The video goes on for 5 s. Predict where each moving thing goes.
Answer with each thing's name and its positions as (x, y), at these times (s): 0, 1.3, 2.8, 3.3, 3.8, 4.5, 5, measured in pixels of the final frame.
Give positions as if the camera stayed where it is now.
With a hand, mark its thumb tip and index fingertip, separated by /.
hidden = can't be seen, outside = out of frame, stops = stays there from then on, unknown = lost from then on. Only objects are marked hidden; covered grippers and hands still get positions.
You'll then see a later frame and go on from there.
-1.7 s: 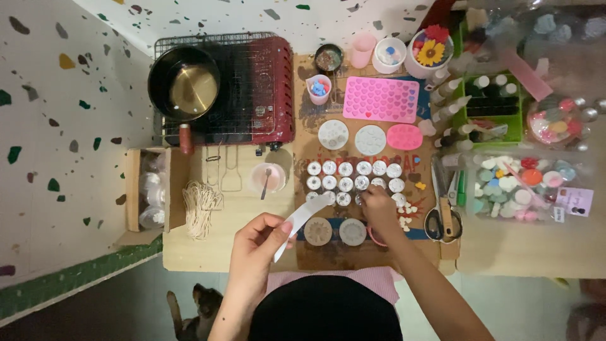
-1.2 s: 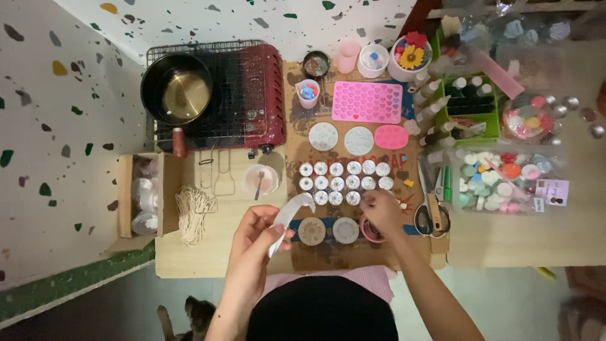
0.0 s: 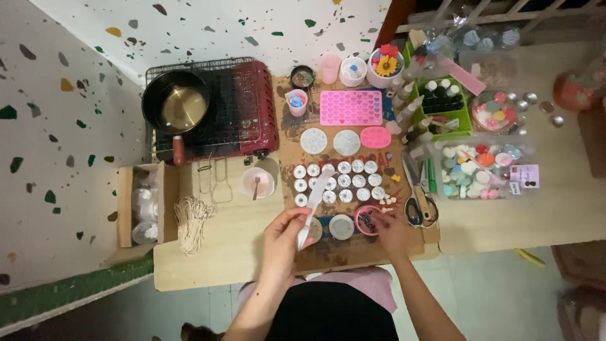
white roll of glue dots with trailing backing strip: (303, 236) (338, 250) (332, 251) (335, 249) (324, 256) (309, 243) (269, 229)
small metal wick tab: hidden (363, 264) (350, 234) (350, 228) (349, 234) (365, 245) (371, 176)
left hand: (301, 218)/(309, 210) (344, 261)/(365, 222) (346, 270)/(334, 211) (349, 263)/(328, 210) (328, 273)/(324, 204) (319, 265)/(310, 190) (275, 238)/(260, 196)
right hand: (373, 220)/(374, 215) (368, 268)/(368, 264) (349, 241)/(356, 233) (353, 233)/(355, 228) (351, 237)/(349, 237) (373, 250)/(356, 243) (372, 178)/(374, 176)

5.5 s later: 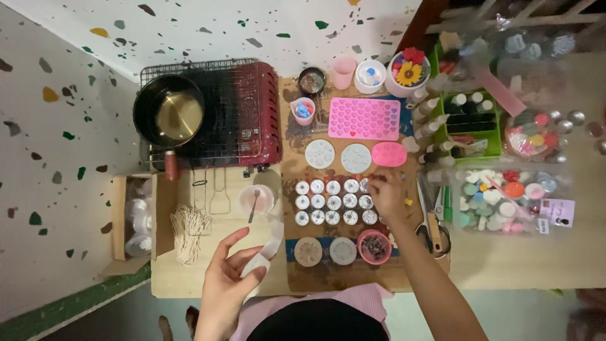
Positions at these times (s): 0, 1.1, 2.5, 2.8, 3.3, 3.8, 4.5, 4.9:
white roll of glue dots with trailing backing strip: (255, 269) (256, 267) (284, 282) (290, 283) (303, 284) (342, 295) (330, 322) (327, 326)
small metal wick tab: (366, 185) (366, 184) (384, 188) stops
small metal wick tab: hidden hidden hidden hidden hidden (392, 271) (372, 308) (370, 304)
left hand: (262, 276)/(247, 232) (263, 271)/(251, 231) (282, 281)/(289, 265) (289, 284)/(297, 267) (303, 285)/(309, 269) (343, 308)/(345, 274) outside/(349, 313) outside/(343, 307)
right hand: (370, 185)/(368, 182) (367, 184)/(367, 183) (371, 244)/(378, 242) (374, 243)/(374, 235) (385, 246)/(386, 242) (411, 278)/(408, 270) (384, 318)/(378, 306) (377, 315)/(377, 303)

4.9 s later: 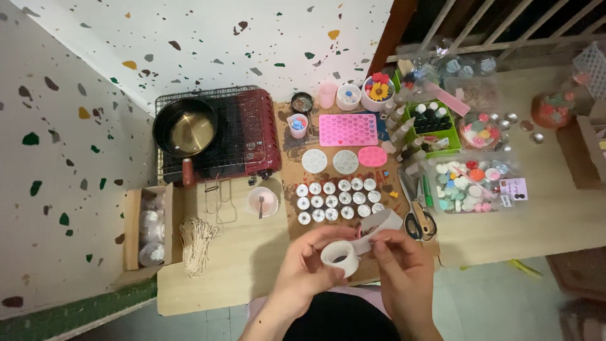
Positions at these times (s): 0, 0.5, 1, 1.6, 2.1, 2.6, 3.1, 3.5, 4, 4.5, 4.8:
white roll of glue dots with trailing backing strip: (339, 259) (336, 259) (335, 261) (336, 263) (340, 268) (295, 235) (282, 234) (281, 234) (280, 234) (286, 232) (291, 231)
small metal wick tab: (371, 242) (354, 246) (349, 248) (363, 246) (379, 255) (376, 193) (363, 186) stops
left hand: (341, 279)/(351, 233) (339, 279)/(344, 232) (339, 282)/(338, 228) (339, 284)/(337, 218) (340, 288)/(344, 224) (303, 247)/(285, 201) (291, 241)/(270, 204) (287, 243)/(268, 205) (287, 244)/(267, 206) (294, 242)/(277, 205) (298, 240)/(288, 211)
right hand: (378, 248)/(377, 239) (362, 249)/(365, 240) (360, 253)/(363, 245) (367, 248)/(363, 243) (378, 256)/(365, 249) (373, 203)/(373, 201) (361, 197)/(361, 196) (360, 195)/(360, 195) (358, 197)/(358, 195) (358, 195)/(359, 192) (369, 202)/(370, 196)

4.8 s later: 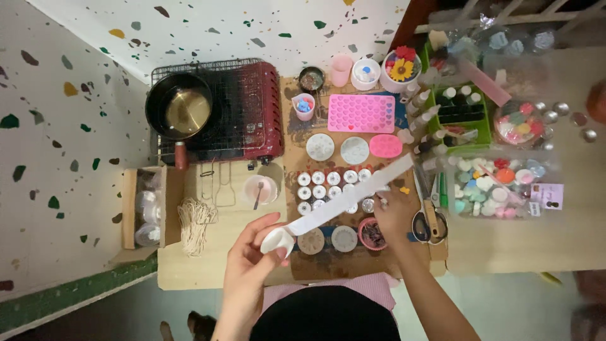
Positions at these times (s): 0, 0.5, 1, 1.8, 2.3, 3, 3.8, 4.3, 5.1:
white roll of glue dots with trailing backing strip: (277, 242) (286, 245) (299, 242) (348, 267) (347, 286) (345, 277) (346, 278) (350, 283) (336, 261)
small metal wick tab: hidden hidden hidden (370, 267) (381, 267) (367, 264) (375, 260) (372, 265) (382, 265)
left hand: (283, 253)/(277, 218) (289, 254)/(289, 223) (298, 247)/(303, 221) (349, 290)/(356, 248) (341, 312)/(359, 267) (359, 306)/(355, 251) (353, 310)/(352, 232) (363, 309)/(352, 236) (341, 281)/(340, 226)
right hand: (376, 201)/(378, 194) (366, 229)/(370, 224) (388, 231)/(382, 229) (375, 279)/(375, 270) (386, 279)/(384, 270) (370, 275)/(376, 269) (385, 264)/(378, 262) (376, 273)/(381, 269) (385, 273)/(379, 262)

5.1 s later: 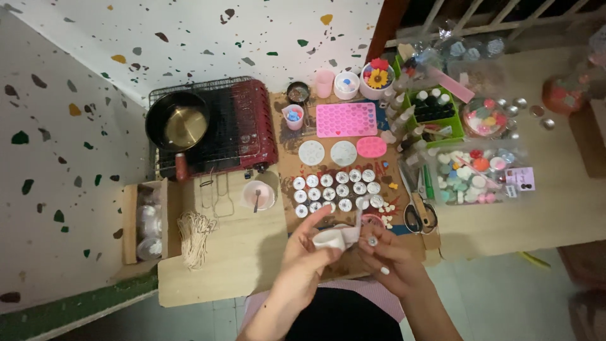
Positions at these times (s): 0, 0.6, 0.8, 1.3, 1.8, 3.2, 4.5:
white roll of glue dots with trailing backing strip: (329, 241) (286, 222) (277, 217) (261, 214) (262, 213) (259, 219) (260, 232)
small metal wick tab: (372, 242) (377, 209) (369, 192) (354, 188) (353, 188) (355, 192) (355, 192)
left hand: (336, 257)/(330, 209) (298, 232)/(282, 197) (286, 224)/(274, 195) (271, 210)/(262, 194) (269, 207)/(262, 196) (256, 208)/(256, 203) (251, 215)/(254, 210)
right hand: (375, 248)/(368, 239) (380, 224)/(378, 218) (372, 200)/(373, 200) (360, 201)/(360, 198) (358, 201)/(358, 197) (371, 197)/(370, 188) (364, 222)/(364, 217)

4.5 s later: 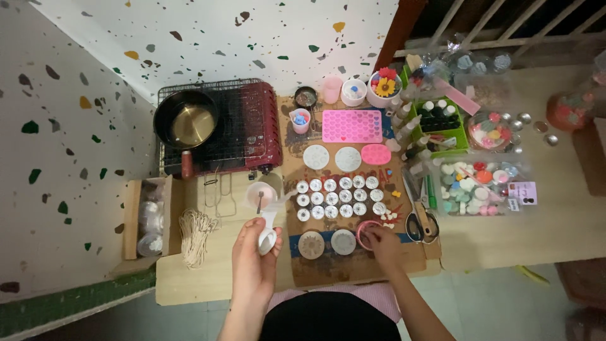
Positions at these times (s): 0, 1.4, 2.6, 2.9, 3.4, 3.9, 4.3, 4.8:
white roll of glue dots with trailing backing strip: (266, 241) (339, 236) (350, 240) (349, 240) (349, 238) (343, 248) (341, 250) (355, 252)
small metal wick tab: hidden (370, 239) (373, 232) (372, 231) (371, 232) (371, 244) (371, 254) (366, 245)
left hand: (259, 224)/(262, 219) (351, 249)/(343, 207) (360, 249)/(350, 212) (360, 252)/(353, 205) (359, 250)/(351, 205) (352, 264)/(357, 205) (350, 271)/(359, 212) (366, 259)/(379, 220)
right hand: (368, 235)/(368, 229) (376, 244)/(372, 238) (378, 237)/(379, 230) (379, 235)/(382, 228) (377, 238)/(376, 231) (375, 247)/(373, 249) (375, 254)/(369, 252) (372, 250)/(370, 250)

